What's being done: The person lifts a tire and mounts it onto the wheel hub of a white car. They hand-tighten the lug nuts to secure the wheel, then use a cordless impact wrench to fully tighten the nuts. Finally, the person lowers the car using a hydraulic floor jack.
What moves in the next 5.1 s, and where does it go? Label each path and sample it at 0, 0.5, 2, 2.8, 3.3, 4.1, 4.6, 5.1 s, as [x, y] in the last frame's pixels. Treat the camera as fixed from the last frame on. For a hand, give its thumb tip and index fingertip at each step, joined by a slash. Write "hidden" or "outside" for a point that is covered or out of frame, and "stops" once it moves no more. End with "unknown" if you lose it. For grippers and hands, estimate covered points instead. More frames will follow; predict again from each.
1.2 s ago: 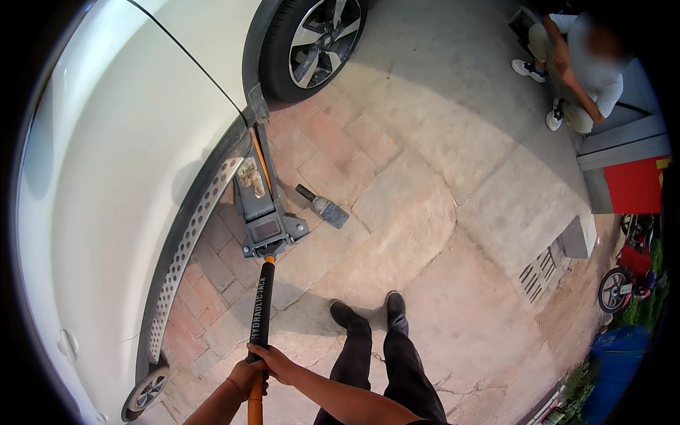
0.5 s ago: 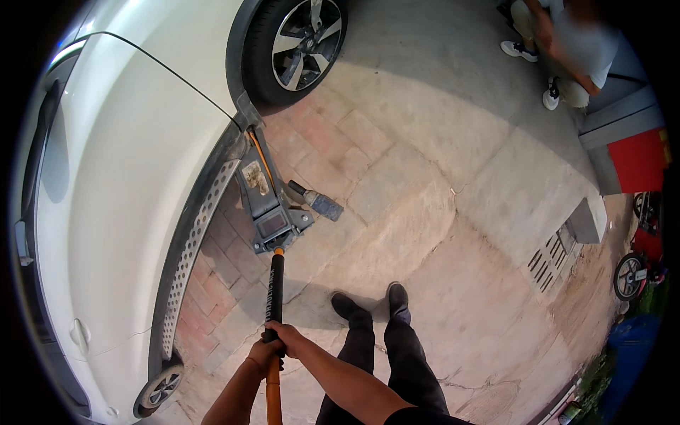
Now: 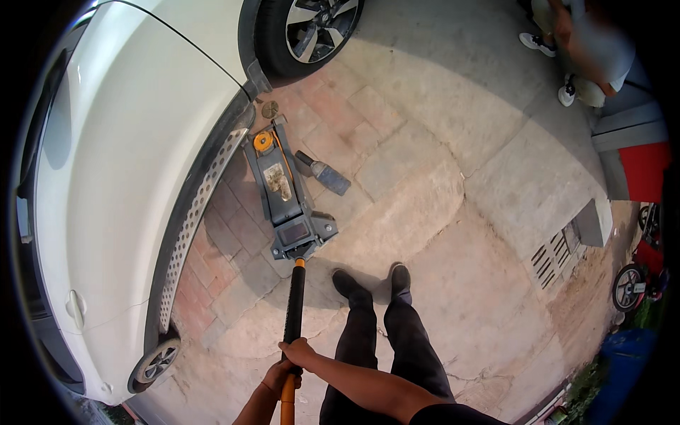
hydraulic floor jack: [283, 195] [278, 230] [256, 226] stops
cordless impact wrench: [330, 177] [330, 177] [466, 40] outside outside outside outside outside
black impact socket: [304, 158] [304, 158] outside outside outside outside outside outside
left hand: [292, 357]/[296, 364] [295, 402]/[289, 402] outside outside outside outside outside outside
right hand: [277, 342]/[295, 348] [365, 260]/[367, 266] [462, 36]/[482, 46] outside outside outside outside outside

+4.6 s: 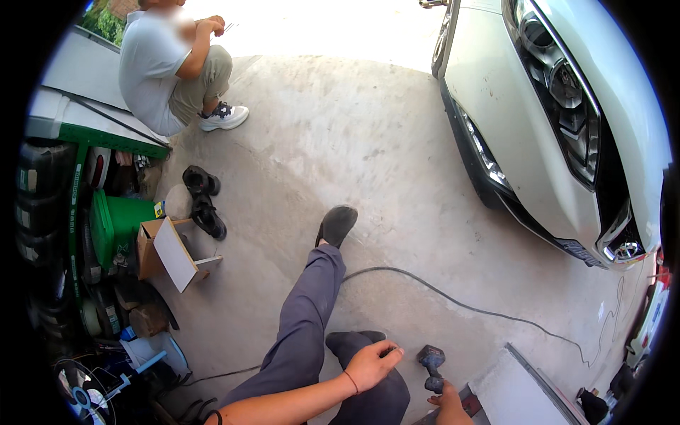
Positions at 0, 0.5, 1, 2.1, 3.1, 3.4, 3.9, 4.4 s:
black impact socket: [387, 352] [332, 344] hidden [304, 24] outside outside outside outside
left hand: [402, 352]/[401, 356] [338, 342]/[337, 346] [252, 233]/[262, 250] [304, 21]/[305, 26] outside outside outside outside
right hand: [443, 379]/[442, 385] outside [386, 384]/[391, 384] [422, 11]/[427, 17] [438, 11]/[443, 14] [424, 6]/[425, 2] [397, 9]/[397, 11] outside

